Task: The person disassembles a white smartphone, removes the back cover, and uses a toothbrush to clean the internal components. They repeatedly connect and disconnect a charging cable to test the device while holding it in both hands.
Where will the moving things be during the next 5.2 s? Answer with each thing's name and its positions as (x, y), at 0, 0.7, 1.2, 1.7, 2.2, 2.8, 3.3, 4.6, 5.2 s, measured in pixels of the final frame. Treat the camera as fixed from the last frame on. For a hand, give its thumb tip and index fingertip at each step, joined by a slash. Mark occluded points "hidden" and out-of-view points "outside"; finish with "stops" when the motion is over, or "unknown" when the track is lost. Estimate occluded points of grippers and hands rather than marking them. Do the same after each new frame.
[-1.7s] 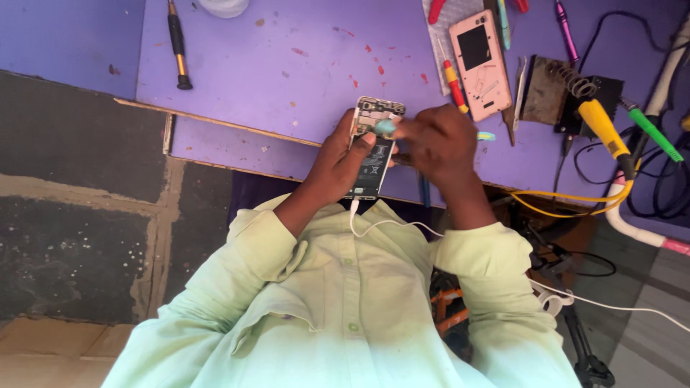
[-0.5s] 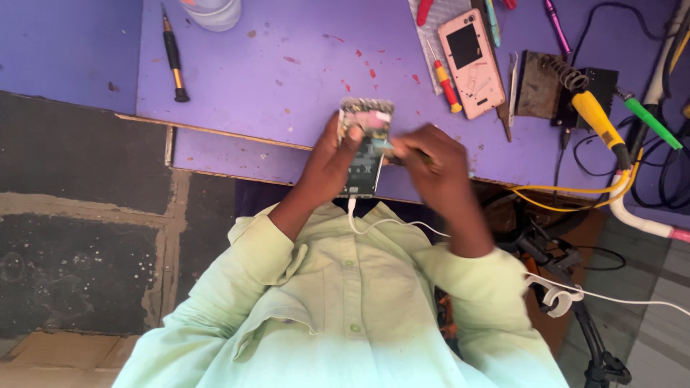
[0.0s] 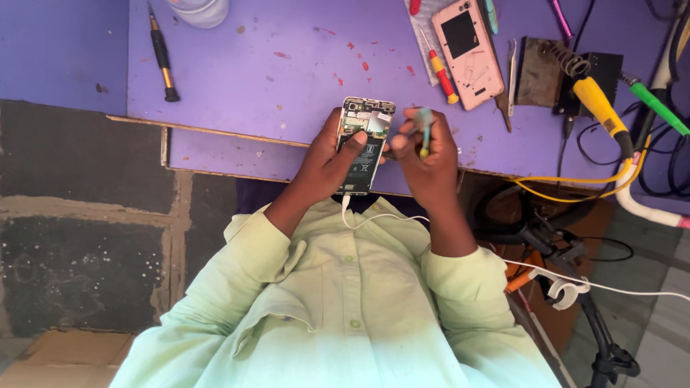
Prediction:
white smartphone: (361, 145) (361, 149) (362, 149) (362, 148) (359, 148) (359, 149) (359, 150) (364, 150) (374, 136)
blue and yellow toothbrush: (425, 135) (407, 131) (405, 132) (404, 131) (400, 124) (398, 125) (396, 126) (394, 131) (419, 150)
left hand: (362, 133)/(370, 119) (357, 131)/(368, 119) (358, 140)/(363, 117) (354, 131)/(365, 118) (354, 133)/(365, 118) (351, 136)/(361, 119) (352, 137)/(359, 120) (356, 134)/(365, 119) (372, 128)/(376, 107)
right hand: (394, 136)/(407, 116) (379, 131)/(380, 124) (375, 130)/(378, 122) (369, 138)/(376, 128) (369, 139)/(373, 125) (366, 134)/(370, 123) (364, 136)/(369, 126) (370, 137)/(375, 120) (390, 152)/(394, 133)

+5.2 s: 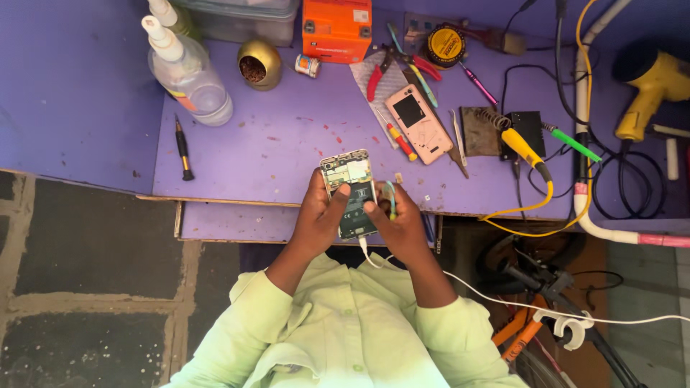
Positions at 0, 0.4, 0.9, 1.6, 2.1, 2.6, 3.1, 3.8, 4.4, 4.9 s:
white smartphone: (351, 194) (362, 201) (362, 206) (363, 210) (363, 211) (363, 210) (354, 208) (350, 194) (329, 162) (351, 159)
blue and yellow toothbrush: (391, 200) (411, 219) (416, 229) (418, 234) (414, 237) (417, 237) (401, 229) (388, 196) (364, 145) (364, 145)
white charging cable: (379, 265) (379, 265) (379, 265) (379, 265) (379, 265) (379, 265) (379, 265) (379, 265) (383, 224) (405, 218)
left hand: (347, 187)/(349, 171) (355, 200)/(361, 178) (357, 207)/(356, 188) (359, 214)/(357, 192) (360, 215)/(355, 199) (368, 220)/(360, 195) (360, 205)/(355, 185) (340, 184)/(347, 163) (337, 158)/(315, 146) (361, 177)/(355, 163)
right hand: (367, 205)/(369, 190) (380, 216)/(389, 199) (382, 224)/(395, 204) (383, 228)/(397, 204) (382, 231)/(396, 206) (383, 230)/(397, 207) (372, 225)/(384, 202) (377, 195)/(382, 183) (364, 218)/(378, 192) (394, 214)/(383, 210)

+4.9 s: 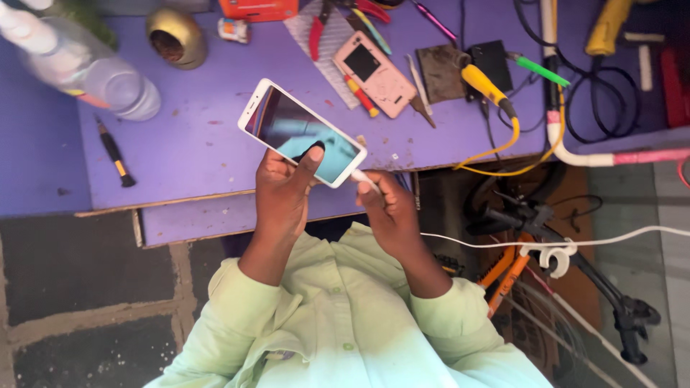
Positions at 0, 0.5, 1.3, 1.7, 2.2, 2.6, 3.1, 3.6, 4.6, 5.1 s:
white smartphone: (302, 133) (238, 123) (280, 150) (260, 149) (257, 151) (257, 158) (258, 161) (265, 163) (325, 165) (346, 221)
white charging cable: (375, 188) (438, 235) (389, 143) (392, 142) (392, 142) (388, 103) (376, 123) (328, 127) stops
left hand: (315, 151)/(308, 136) (254, 130)/(248, 119) (264, 153)/(269, 151) (251, 155)/(257, 143) (251, 156)/(258, 141) (248, 160)/(257, 147) (247, 162)/(259, 152) (255, 162)/(266, 152) (311, 187)/(319, 194) (349, 254)/(319, 166)
right hand: (362, 185)/(352, 182) (371, 190)/(364, 191) (357, 132)/(366, 121) (403, 105)/(412, 94) (411, 65)/(417, 56) (389, 114)/(391, 112) (384, 145)/(389, 142) (417, 141)/(421, 140) (305, 207)/(343, 139) (324, 267)/(321, 178)

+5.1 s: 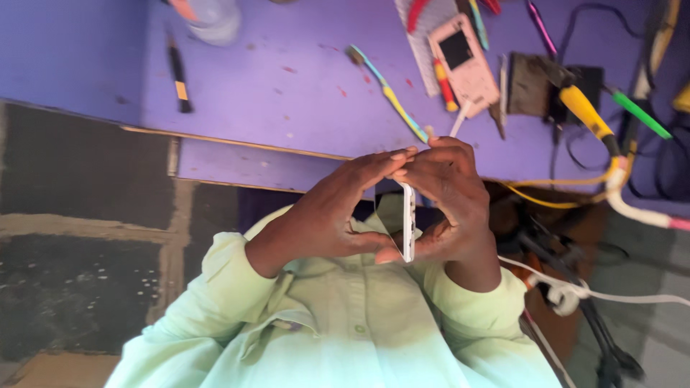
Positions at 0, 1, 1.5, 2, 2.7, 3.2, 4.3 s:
white smartphone: (408, 219) (422, 227) (396, 221) (364, 219) (373, 224) (362, 239) (381, 231)
left hand: (393, 250)/(402, 156) (412, 259)/(418, 168) (406, 252)/(402, 169) (386, 249)/(366, 170) (388, 254)/(378, 174) (381, 264)/(366, 189) (378, 267)/(395, 180)
right hand: (370, 258)/(397, 168) (391, 266)/(419, 176) (448, 158)/(438, 129) (330, 11)/outside (317, 136)/(333, 90) (299, 145)/(326, 91) (458, 172)/(463, 157)

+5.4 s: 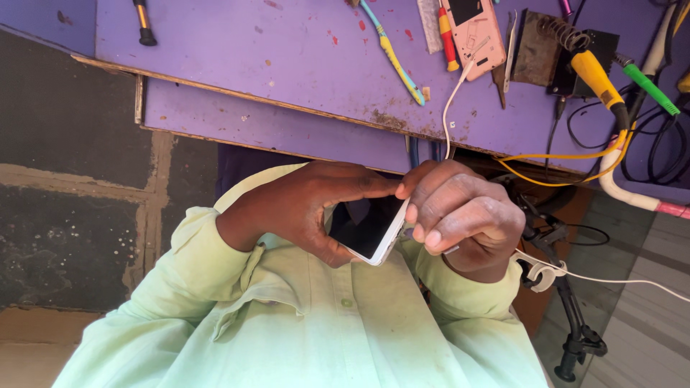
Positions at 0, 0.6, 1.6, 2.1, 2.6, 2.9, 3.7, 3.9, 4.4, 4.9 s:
white smartphone: (370, 227) (371, 226) (376, 234) (371, 232) (375, 223) (374, 224) (376, 233) (376, 232) (375, 178) (317, 148)
small metal blade: (415, 233) (413, 236) (424, 221) (423, 228) (413, 235) (414, 242) (450, 231) (458, 235) (412, 109) outside
left hand: (349, 260)/(399, 189) (347, 258)/(397, 187) (348, 257)/(395, 201) (348, 259)/(395, 199) (346, 257)/(397, 185) (351, 259)/(403, 189) (355, 260)/(403, 198) (355, 259)/(404, 198) (367, 224)/(385, 135) (348, 181)/(317, 90)
right hand: (420, 243)/(434, 239) (405, 234)/(423, 235) (438, 219)/(442, 211) (429, 235)/(431, 229) (399, 235)/(410, 230) (395, 236)/(413, 238) (446, 222)/(449, 217) (455, 221)/(457, 216) (407, 103)/(420, 93) (437, 32)/(449, 31)

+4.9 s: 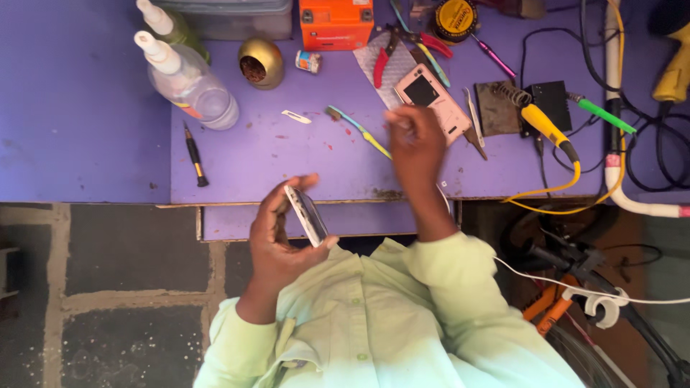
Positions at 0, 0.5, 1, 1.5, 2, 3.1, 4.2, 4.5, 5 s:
white smartphone: (306, 217) (342, 182) (350, 191) (354, 196) (354, 193) (197, 116) (184, 125) (184, 129) (197, 132)
blue and yellow toothbrush: (364, 134) (364, 134) (364, 134) (364, 134) (364, 134) (341, 106) (232, 87) (228, 105) (235, 118)
white charging cable: (444, 196) (430, 142) (496, 252) (494, 269) (432, 224) (485, 304) hidden hidden hidden
left hand: (336, 236)/(297, 178) (344, 191)/(335, 155) (357, 202)/(339, 160) (357, 204)/(347, 165) (346, 203)/(361, 169) (225, 146)/(164, 82) (211, 161)/(152, 93) (206, 167)/(154, 97) (209, 174)/(159, 111)
right hand: (385, 115)/(393, 112) (416, 146)/(436, 135) (398, 212)/(405, 202) (392, 208)/(403, 202) (399, 210)/(409, 209) (333, 109)/(339, 99) (211, 68)/(202, 52) (195, 82)/(169, 39) (202, 86)/(178, 48)

